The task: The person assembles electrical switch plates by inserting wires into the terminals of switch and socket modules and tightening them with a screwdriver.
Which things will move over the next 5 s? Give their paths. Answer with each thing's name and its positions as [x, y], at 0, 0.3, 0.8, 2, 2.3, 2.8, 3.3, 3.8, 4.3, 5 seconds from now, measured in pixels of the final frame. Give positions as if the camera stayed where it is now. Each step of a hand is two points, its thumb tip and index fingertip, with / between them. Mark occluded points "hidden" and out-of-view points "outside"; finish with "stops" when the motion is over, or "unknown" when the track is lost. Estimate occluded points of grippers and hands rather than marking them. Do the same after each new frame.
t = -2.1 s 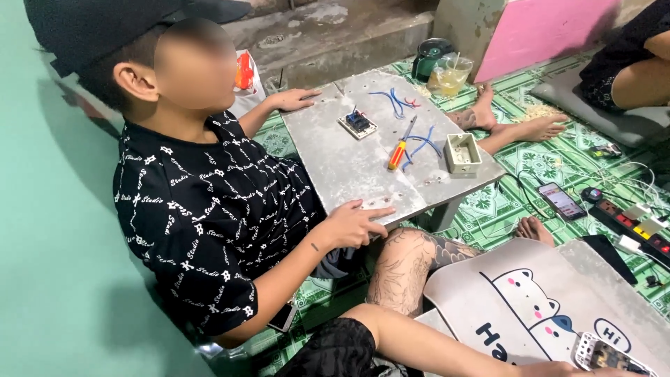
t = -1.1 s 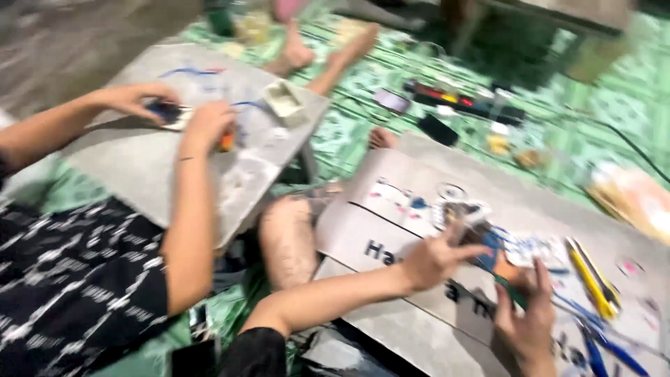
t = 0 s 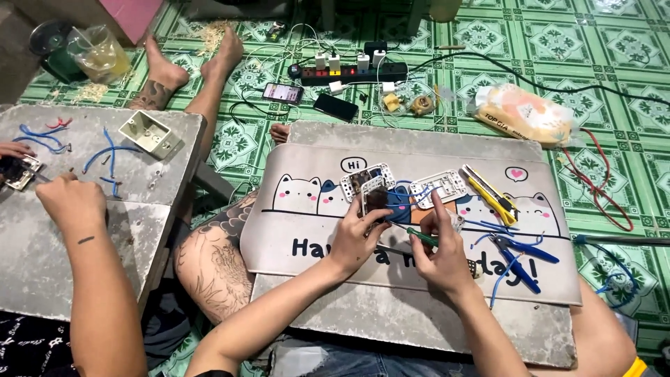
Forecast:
left hand: [389, 222]/[392, 213] [389, 226]/[390, 223] [391, 223]/[389, 221] [385, 226]/[390, 222] [383, 224]/[386, 223] [384, 228]/[386, 226] [386, 226]/[391, 221] stops
right hand: [415, 235]/[436, 192] [418, 234]/[437, 190] [418, 233]/[429, 195] [419, 231]/[429, 192] [415, 236]/[426, 194] [423, 234]/[437, 195] [421, 240]/[434, 194] [419, 230]/[431, 191] [408, 240]/[423, 200] [412, 239]/[417, 205]

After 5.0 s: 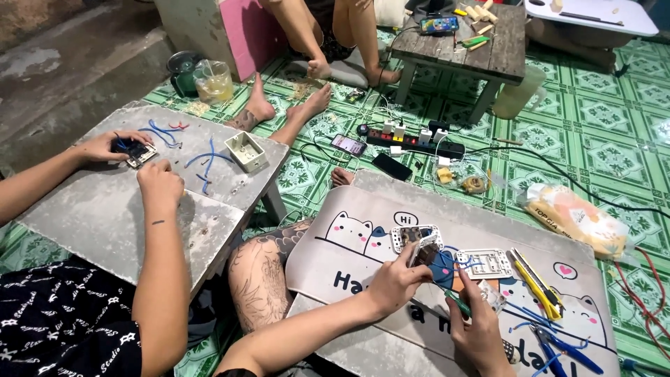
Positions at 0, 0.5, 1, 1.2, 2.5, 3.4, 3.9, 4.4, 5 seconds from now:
right hand: [449, 304]/[462, 271] [454, 303]/[472, 266] [454, 301]/[474, 265] [461, 296]/[475, 266] [459, 297]/[479, 263] [460, 296]/[482, 263] [453, 298]/[483, 260] [459, 297]/[481, 266] [458, 297]/[489, 262]

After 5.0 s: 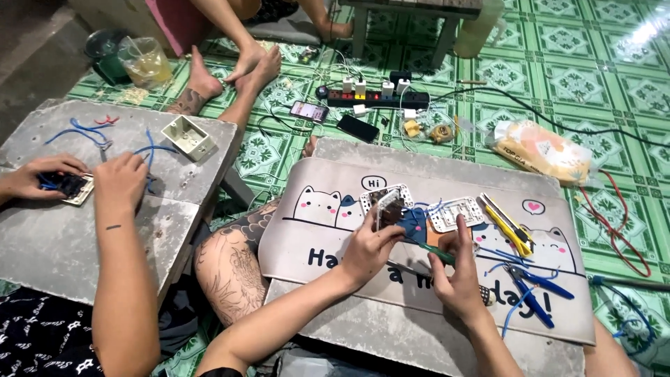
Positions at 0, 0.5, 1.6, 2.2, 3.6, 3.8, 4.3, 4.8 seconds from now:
white switch plate with dark module and blue wires: [389, 207] [391, 216] [396, 219] [398, 220] [387, 208] [388, 208] [385, 207] [392, 213]
right hand: [432, 254]/[458, 215] [426, 251]/[433, 239] [419, 257]/[418, 252] [419, 258]/[418, 253] [430, 252]/[426, 252] [426, 255]/[427, 248] [426, 257]/[430, 223] [439, 248]/[438, 226]

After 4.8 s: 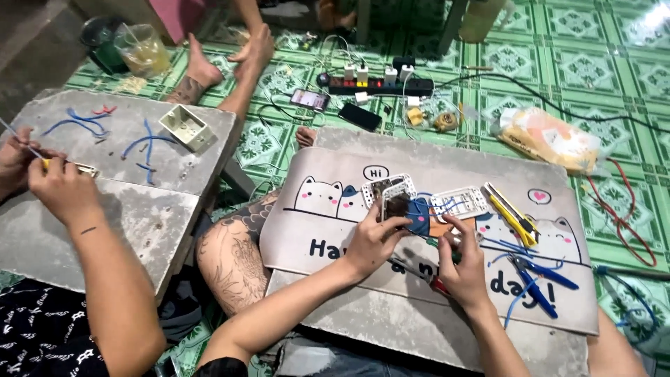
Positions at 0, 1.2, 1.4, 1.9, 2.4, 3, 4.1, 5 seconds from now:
right hand: [443, 238]/[442, 216] [432, 245]/[446, 206] [441, 241]/[453, 207] [440, 243]/[466, 205] [440, 243]/[465, 203] [440, 245]/[456, 206] stops

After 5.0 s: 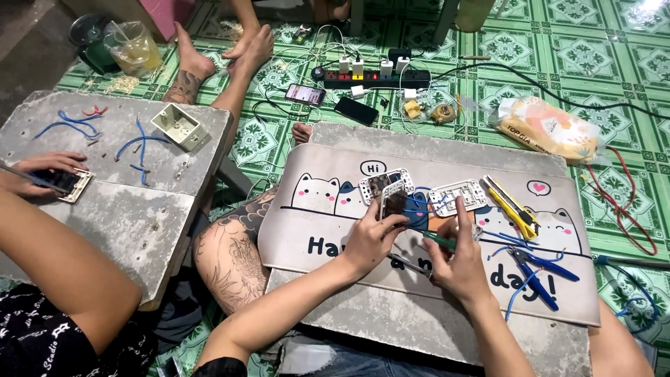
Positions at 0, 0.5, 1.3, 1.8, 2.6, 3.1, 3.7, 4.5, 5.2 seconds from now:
white switch plate with dark module and blue wires: [394, 200] [393, 199] [393, 199] [392, 198] [394, 202] [399, 204] [400, 205] [402, 209] [406, 208]
right hand: [434, 240]/[456, 198] [434, 240]/[452, 200] [435, 239]/[454, 199] [432, 246]/[438, 208] [423, 237]/[422, 233] [421, 239]/[417, 234] [421, 240]/[416, 233] [425, 239]/[422, 235] [426, 239]/[424, 237]

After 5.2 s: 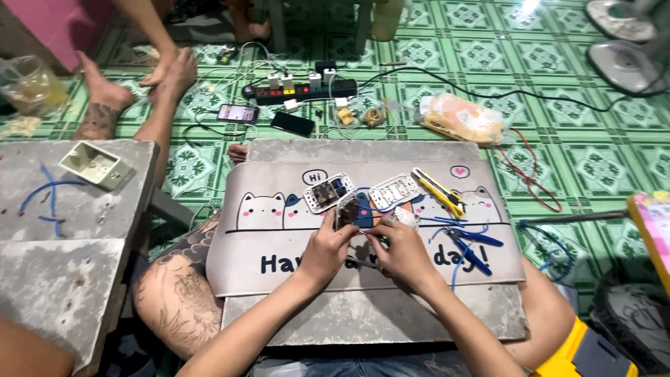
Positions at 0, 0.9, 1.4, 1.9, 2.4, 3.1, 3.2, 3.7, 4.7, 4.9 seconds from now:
white switch plate with dark module and blue wires: [347, 210] [340, 207] [338, 207] [338, 207] [341, 209] [336, 207] [337, 206] [337, 205] [330, 206] [331, 210]
left hand: [354, 233]/[355, 232] [348, 231]/[354, 214] [347, 231]/[349, 222] [345, 230]/[347, 223] [343, 233]/[348, 228] [343, 231]/[347, 222] [343, 231]/[348, 219] [343, 232]/[348, 217] [335, 231]/[322, 187] [328, 236]/[321, 192]
right hand: [369, 236]/[367, 235] [366, 229]/[361, 228] [361, 231]/[358, 228] [364, 232]/[357, 227] [358, 235]/[357, 241] [360, 229]/[357, 228] [359, 228]/[356, 226] [357, 227]/[354, 228] [397, 220]/[388, 215] [397, 222]/[389, 215]

